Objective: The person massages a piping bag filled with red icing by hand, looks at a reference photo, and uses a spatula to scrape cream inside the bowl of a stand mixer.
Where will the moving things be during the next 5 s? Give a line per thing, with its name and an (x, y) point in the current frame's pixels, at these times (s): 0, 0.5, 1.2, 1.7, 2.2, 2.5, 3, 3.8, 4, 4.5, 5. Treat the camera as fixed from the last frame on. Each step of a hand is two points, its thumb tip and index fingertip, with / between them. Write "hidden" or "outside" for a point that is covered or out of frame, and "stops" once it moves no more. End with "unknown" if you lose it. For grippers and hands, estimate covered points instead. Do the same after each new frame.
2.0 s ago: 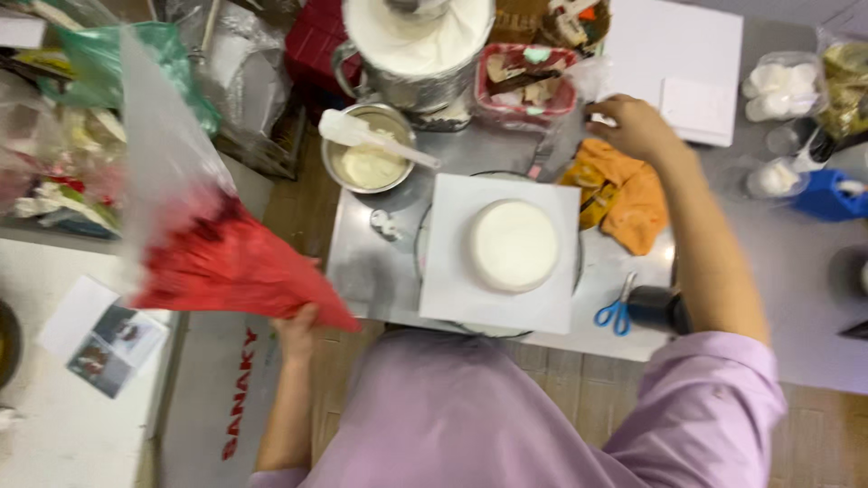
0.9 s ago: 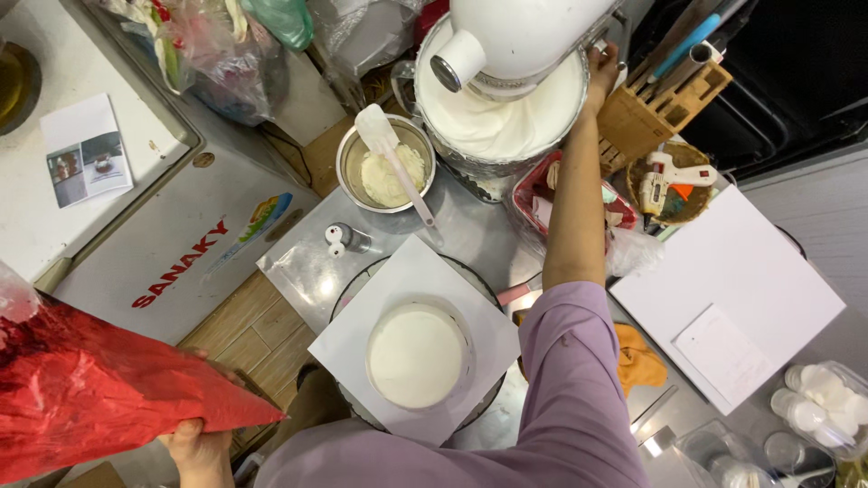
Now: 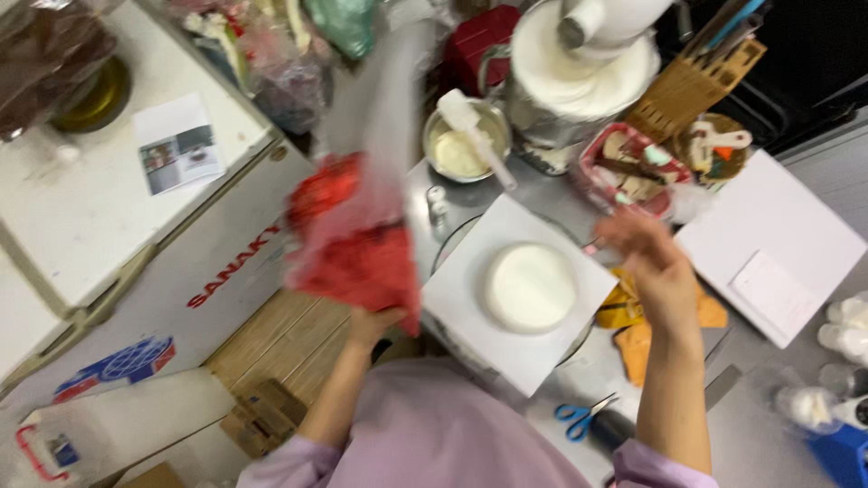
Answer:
piping bag of red icing: (355, 244) (360, 357) (202, 339) (244, 325) (258, 288) (263, 302) (263, 306) (293, 303) (295, 333) (257, 290) (348, 267)
food coloring bottle with white flip cap: (438, 210) (438, 210) (438, 210) (263, 200) outside outside outside (180, 289) (323, 244) (334, 242) (334, 242)
left hand: (402, 310)/(383, 278) (336, 361)/(312, 294) (256, 354)/(245, 320) (261, 348)/(245, 334) (263, 306)/(245, 291) (269, 318)/(254, 303) (268, 323)/(255, 309) (287, 318)/(274, 301) (278, 308)/(265, 294) (285, 326)/(262, 310) (297, 345)/(274, 271)
right hand: (616, 258)/(619, 211) (340, 411)/(344, 331) (397, 213)/(435, 207) (299, 207)/(312, 172) (116, 306)/(99, 299) (89, 331)/(76, 325) (82, 349)/(73, 344) (312, 261)/(326, 234) (381, 229)/(404, 213) (402, 216)/(452, 209) (348, 280)/(370, 256)

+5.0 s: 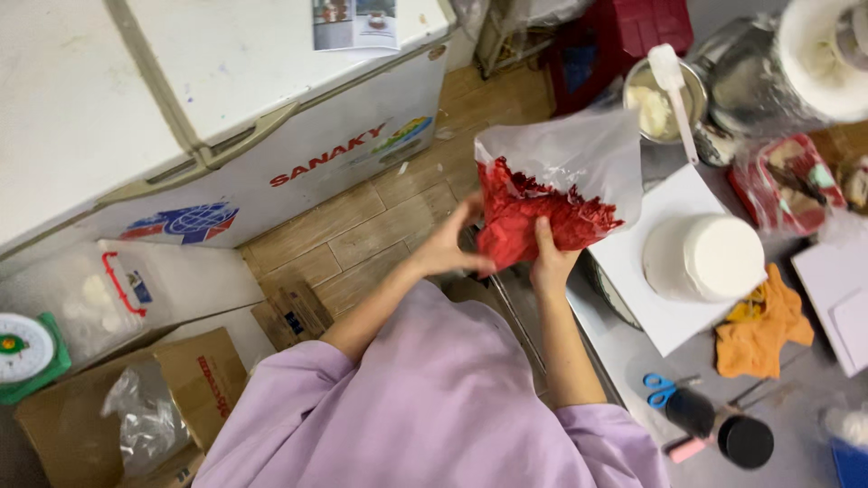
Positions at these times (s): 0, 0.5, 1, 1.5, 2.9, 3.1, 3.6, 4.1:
piping bag of red icing: (540, 210) (576, 249) (598, 273) (633, 293) (575, 287) (583, 285) (607, 296) (578, 281)
left hand: (495, 268)/(484, 190) (554, 252)/(562, 207) (559, 282)/(595, 207) (504, 261)/(512, 233) (549, 327)/(559, 294) (548, 337)/(563, 298) (504, 316)/(514, 282) (497, 313)/(500, 283)
right hand: (542, 223)/(562, 207) (532, 265)/(539, 216) (550, 254)/(563, 245) (806, 335)/(721, 337) (627, 271)/(603, 227) (629, 286)/(635, 240) (712, 303)/(680, 246) (659, 273)/(612, 211)

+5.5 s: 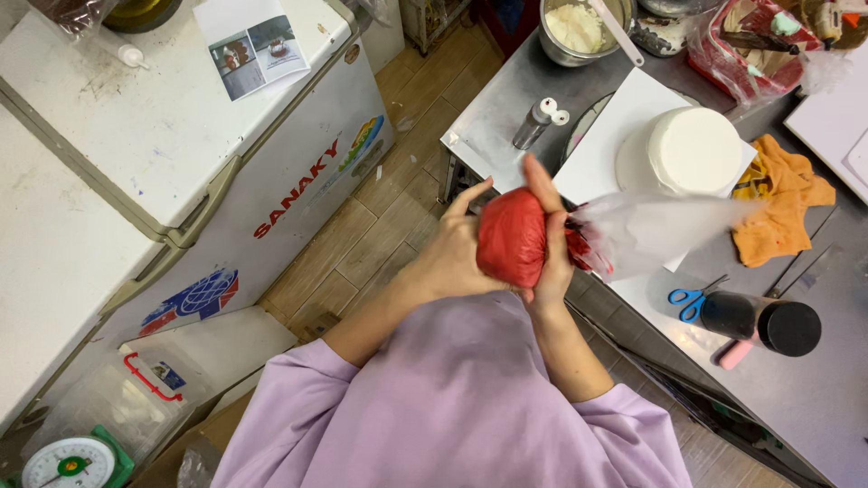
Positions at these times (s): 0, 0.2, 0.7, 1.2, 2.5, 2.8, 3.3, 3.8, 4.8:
piping bag of red icing: (518, 239) (531, 236) (518, 224) (531, 219) (501, 233) (484, 245) (510, 249) (484, 244) (504, 253)
left hand: (529, 293)/(521, 238) (523, 300)/(525, 247) (525, 286)/(522, 219) (545, 272)/(538, 216) (516, 289)/(513, 237) (483, 300)/(471, 194) (474, 276)/(485, 258) (469, 288)/(466, 213) (509, 310)/(515, 256)
right hand: (564, 215)/(538, 166) (554, 236)/(564, 174) (560, 216)/(556, 161) (546, 190)/(537, 145) (542, 210)/(521, 142) (504, 265)/(472, 225) (518, 236)/(481, 203) (531, 252)/(505, 198) (560, 232)/(535, 179)

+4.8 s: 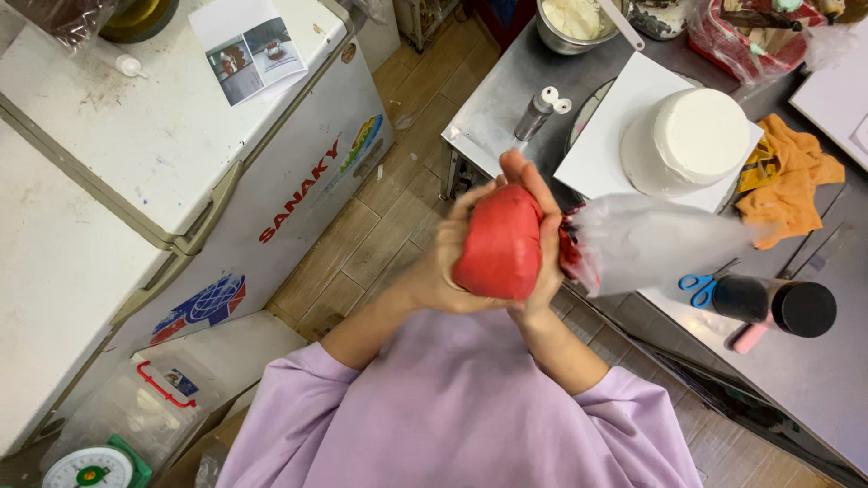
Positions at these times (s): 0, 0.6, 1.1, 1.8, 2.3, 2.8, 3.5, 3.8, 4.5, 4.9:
piping bag of red icing: (505, 244) (549, 223) (540, 225) (481, 268) (477, 243) (512, 253) (513, 273) (519, 277) (503, 251) (486, 215)
left hand: (514, 301)/(516, 247) (473, 273)/(461, 226) (484, 287)/(450, 188) (451, 285)/(462, 218) (488, 292)/(445, 190) (519, 301)/(497, 209) (508, 328)/(494, 253) (511, 336)/(502, 234) (493, 257)/(483, 213) (477, 223)/(461, 210)
right hand: (560, 219)/(531, 168) (651, 185)/(630, 125) (609, 174)/(589, 141) (496, 246)/(449, 214) (509, 253)/(489, 198) (558, 248)/(535, 189) (561, 260)/(542, 201) (588, 259)/(542, 228) (525, 192)/(529, 184) (480, 246)/(493, 195)

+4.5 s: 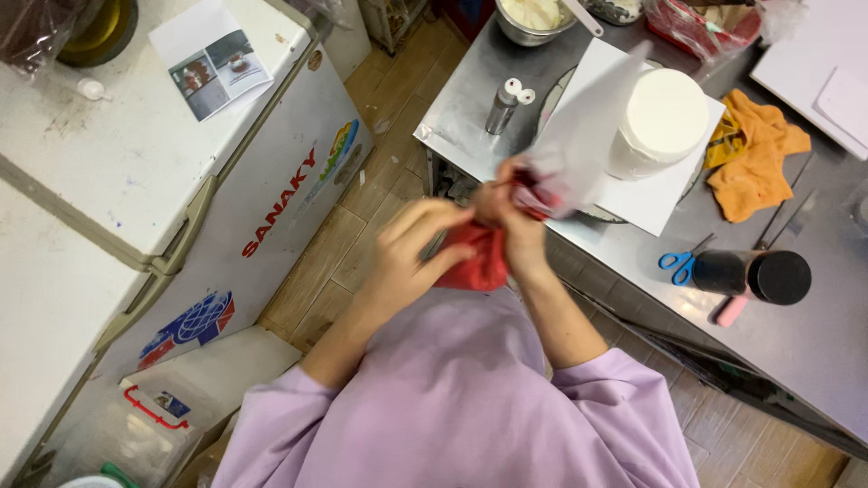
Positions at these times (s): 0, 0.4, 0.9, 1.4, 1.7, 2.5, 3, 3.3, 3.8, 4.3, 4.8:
piping bag of red icing: (483, 247) (464, 213) (460, 181) (460, 187) (441, 175) (491, 232) (468, 228) (442, 229) (439, 219) (449, 129) (464, 205)
left hand: (471, 254)/(458, 210) (455, 221)/(439, 209) (395, 188)/(393, 176) (435, 208)/(436, 179) (391, 197)/(387, 183) (467, 255)/(465, 203) (453, 246)/(451, 216) (441, 228)/(435, 199) (450, 215)/(445, 185) (465, 162)/(468, 131) (493, 211)/(470, 153)
right hand: (500, 187)/(505, 178) (461, 244)/(470, 192) (537, 180)/(548, 172) (461, 199)/(463, 192) (484, 201)/(491, 199) (480, 186)/(491, 83) (425, 197)/(416, 117) (458, 233)/(460, 198) (454, 138)/(464, 135) (489, 155)/(485, 119) (495, 177)/(498, 165)

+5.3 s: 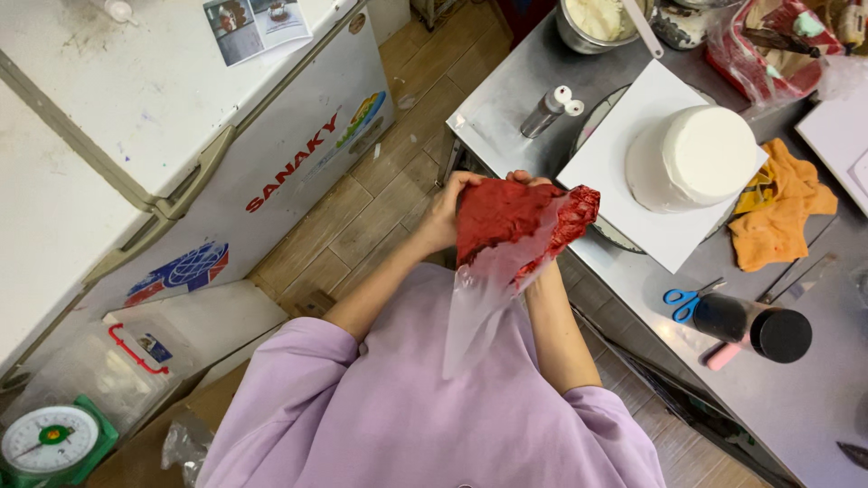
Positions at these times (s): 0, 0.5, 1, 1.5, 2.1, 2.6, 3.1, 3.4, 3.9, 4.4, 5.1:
piping bag of red icing: (513, 228) (518, 199) (496, 246) (513, 196) (516, 216) (516, 222) (483, 229) (470, 197) (410, 185) (420, 215) (422, 209)
left hand: (486, 216)/(478, 182) (494, 230)/(480, 168) (481, 211)/(495, 188) (497, 215)/(476, 170) (476, 245)/(467, 182) (467, 250)/(463, 197) (454, 237)/(460, 208) (450, 211)/(447, 181) (416, 204)/(417, 175) (423, 213)/(411, 184) (431, 217)/(418, 191)
right hand: (535, 194)/(533, 196) (526, 227)/(523, 184) (553, 213)/(516, 191) (501, 228)/(497, 202) (490, 233)/(506, 199) (465, 240)/(489, 196) (471, 244)/(493, 201) (479, 242)/(510, 196) (476, 255)/(500, 209) (473, 257)/(495, 211) (474, 257)/(495, 213)

